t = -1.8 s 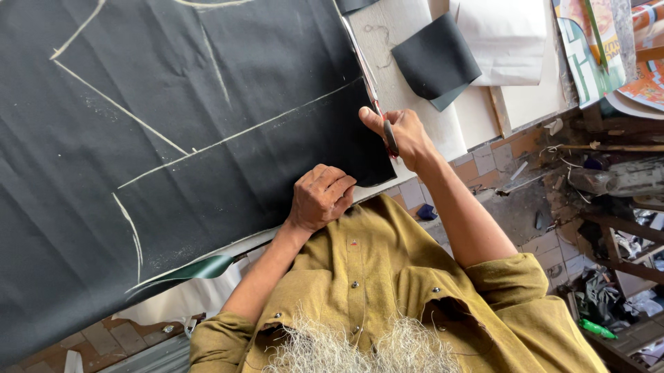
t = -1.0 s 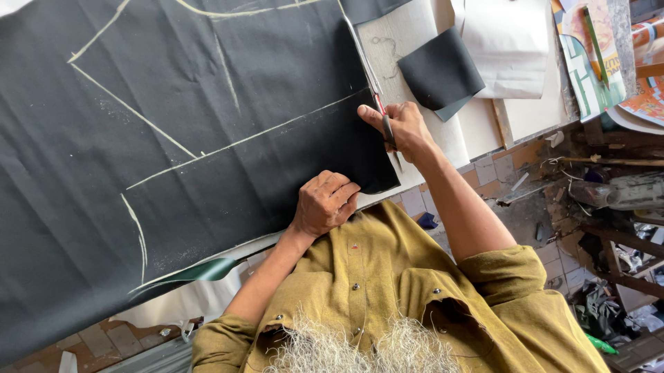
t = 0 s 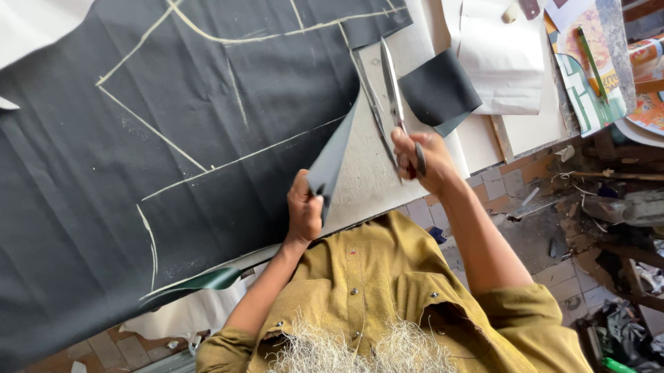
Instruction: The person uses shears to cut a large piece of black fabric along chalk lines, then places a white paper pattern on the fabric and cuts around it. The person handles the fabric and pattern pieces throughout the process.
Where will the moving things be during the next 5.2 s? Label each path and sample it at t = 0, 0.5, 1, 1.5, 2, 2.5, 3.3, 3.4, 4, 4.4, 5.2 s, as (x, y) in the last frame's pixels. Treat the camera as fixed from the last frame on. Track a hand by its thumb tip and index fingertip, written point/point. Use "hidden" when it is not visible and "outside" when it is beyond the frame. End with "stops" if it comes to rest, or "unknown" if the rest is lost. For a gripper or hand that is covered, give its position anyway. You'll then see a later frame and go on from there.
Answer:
red-handled tailor shears: (399, 116) (383, 147) (381, 145) (416, 151) (443, 109) (415, 85) (407, 87) (410, 87) (400, 94) (398, 93) (357, 112)
large chalk-marked black fabric sheet: (187, 130) (181, 115) (182, 115) (186, 114) (202, 157) (244, 165) (239, 160) (239, 160) (246, 153) stops
thin black fabric strip: (373, 109) (373, 109) (373, 109) (407, 86) (399, 101) (399, 101) (399, 101) (399, 101) (399, 101) (399, 101) hidden
left hand: (318, 195)/(323, 186) (268, 185)/(278, 165) (266, 184)/(273, 165) (318, 197)/(324, 189) (351, 208)/(351, 202) (361, 205)/(358, 203) (361, 195)/(356, 192) (345, 182)/(334, 177) (343, 176)/(321, 175) stops
right hand: (392, 131)/(397, 152) (386, 163)/(391, 183) (386, 159)/(388, 180) (425, 169)/(426, 185) (467, 108)/(489, 120) (440, 96)/(460, 82) (439, 100)/(460, 83) (438, 101)/(459, 84) (418, 110)/(437, 97) (420, 109)/(436, 94) (378, 125)/(396, 112)

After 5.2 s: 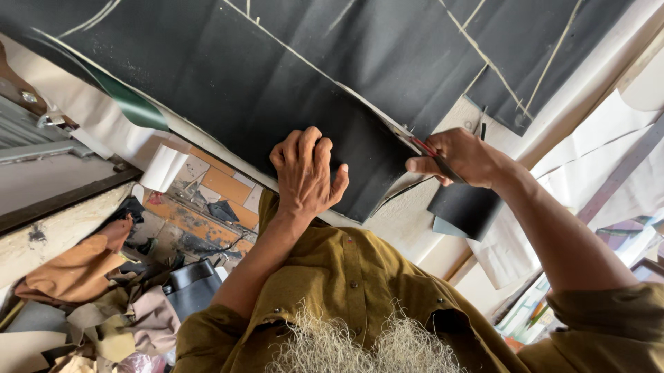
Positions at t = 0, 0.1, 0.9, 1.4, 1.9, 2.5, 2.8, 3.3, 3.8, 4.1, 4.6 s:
red-handled tailor shears: (409, 138) (403, 132) (382, 116) (383, 116) (365, 100) (339, 81) (317, 65) (304, 54) (279, 35) (280, 37) (250, 13)
large chalk-marked black fabric sheet: (301, 47) (297, 39) (290, 33) (295, 1) outside outside outside outside outside outside outside
left hand: (345, 166)/(328, 145) (345, 164)/(328, 144) (349, 168)/(330, 147) (252, 68)/(195, 14) (254, 68)/(197, 16) unknown
right hand: (411, 167)/(429, 174) (405, 163)/(426, 168) (380, 150)/(410, 157) (379, 146)/(405, 154) (361, 134)/(392, 142) (334, 114)/(370, 122) (313, 94)/(353, 110) (297, 88)/(341, 97) (281, 78)/(323, 84) (277, 66)/(323, 81) (253, 23)/(295, 57)

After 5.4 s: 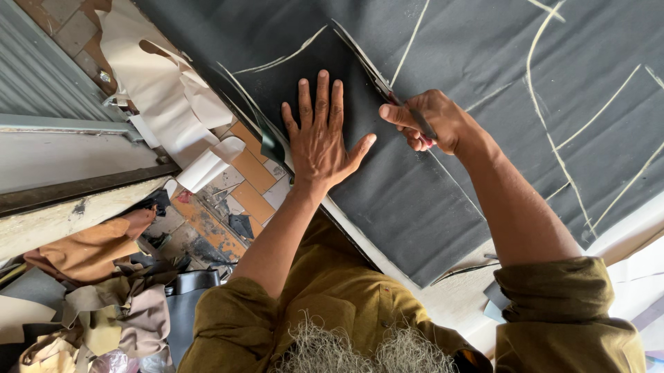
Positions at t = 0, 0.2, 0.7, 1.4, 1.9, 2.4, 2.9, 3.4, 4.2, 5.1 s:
red-handled tailor shears: (385, 89) (385, 89) (380, 83) (352, 225) (266, 203) (202, 169) (196, 113) (202, 112) (223, 104) (265, 85)
large chalk-marked black fabric sheet: (420, 47) (419, 44) (420, 39) (352, 12) outside outside outside outside outside outside
left hand: (373, 133)/(337, 81) (374, 133)/(337, 80) (373, 132)/(336, 79) (261, 150)/(241, 132) (182, 94)/(195, 91) (159, 16)/(169, 28) (164, 30)/(170, 47) (166, 34)/(170, 49) (162, 33)/(168, 43) (160, 32)/(166, 41)
right hand: (379, 111)/(408, 132) (377, 116)/(410, 134) (366, 115)/(400, 130) (322, 232)/(318, 241) (231, 217)/(234, 230) (163, 180)/(161, 193) (152, 99)/(145, 110) (162, 103)/(146, 112) (192, 93)/(176, 114) (230, 74)/(218, 96)

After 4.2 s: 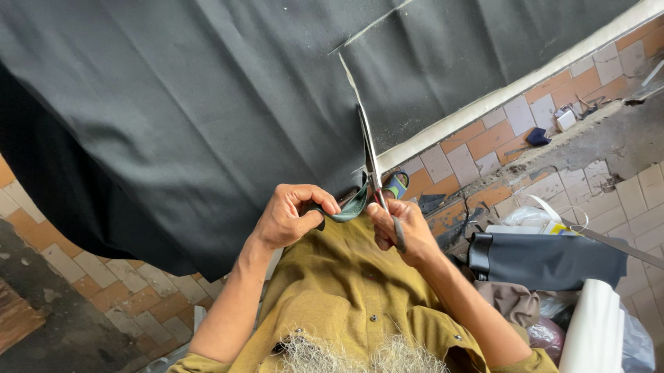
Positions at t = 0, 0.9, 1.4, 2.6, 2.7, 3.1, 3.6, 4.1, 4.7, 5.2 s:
red-handled tailor shears: (376, 180) (375, 134) (374, 130) outside outside outside stops
large chalk-marked black fabric sheet: (259, 88) (253, 72) (250, 66) outside stops
long black fabric panel: hidden hidden hidden outside outside (513, 16) outside outside outside outside
left hand: (318, 215)/(331, 212) (318, 217)/(329, 213) (320, 216)/(333, 212) (381, 84)/(356, 30) (379, 87)/(351, 31) (378, 88)/(343, 32) (387, 80)/(342, 38) (373, 97)/(310, 74) (373, 112)/(308, 106) outside
right hand: (372, 203)/(383, 222) (374, 162)/(378, 181) (365, 156)/(382, 176) outside outside outside outside outside outside outside

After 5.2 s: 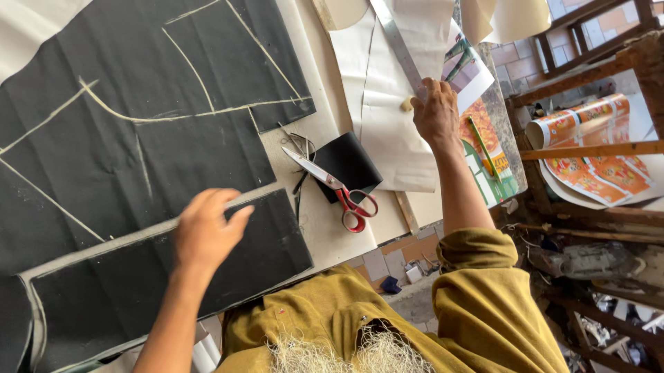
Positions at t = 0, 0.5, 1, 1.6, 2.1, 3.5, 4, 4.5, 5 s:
white paper pattern with curved armhole: (358, 67) (358, 67) (358, 67) (358, 67) (358, 67) (358, 67) (358, 67) (407, 32) (324, 27)
long white and beige paper pattern: (403, 83) (411, 68) (410, 48) (410, 42) (413, 68) (551, 125) (474, 115) stops
steel ruler: (396, 44) (466, 63) stops
small yellowish tailor's chalk: (407, 105) (407, 105) (402, 106) (433, 158) hidden (467, 136) (459, 135) (453, 135) (446, 134)
left hand: (246, 210)/(233, 196) (368, 114)/(350, 84) (379, 83)/(373, 38) (370, 102)/(370, 69) (395, 122)/(434, 138) (454, 165)/(459, 164) (379, 128)/(384, 113) (377, 111)/(348, 78) (275, 70)/(253, 48)
right hand: (412, 91)/(422, 69) (460, 137)/(458, 142) (425, 117)/(408, 94) (427, 158)/(434, 156) (395, 176)/(393, 167) (466, 140)/(478, 134) (439, 141)/(450, 128) (399, 158)/(403, 142) (394, 167)/(398, 155)

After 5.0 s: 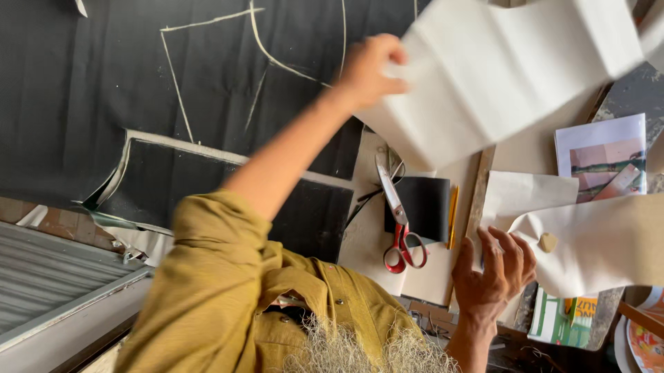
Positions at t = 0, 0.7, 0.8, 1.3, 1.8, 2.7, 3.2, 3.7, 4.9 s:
white paper pattern with curved armhole: (498, 73) (221, 116) (221, 113) (217, 98) (217, 92) (221, 91) (228, 91) (235, 98) (226, 88)
left hand: (419, 84)/(412, 52) (172, 87)/(186, 59) (173, 85)/(185, 57) (175, 67)/(186, 47) (167, 63)/(174, 46) (170, 58)/(171, 39) (174, 63)/(178, 43) (174, 75)/(182, 61) (170, 60)/(175, 45)
right hand: (468, 238)/(481, 231) (325, 156)/(343, 153) (322, 148)/(349, 139) (313, 142)/(326, 123) (303, 146)/(324, 131) (300, 153)/(324, 134) (306, 158)/(333, 140) (310, 161)/(339, 143) (300, 155)/(332, 139)

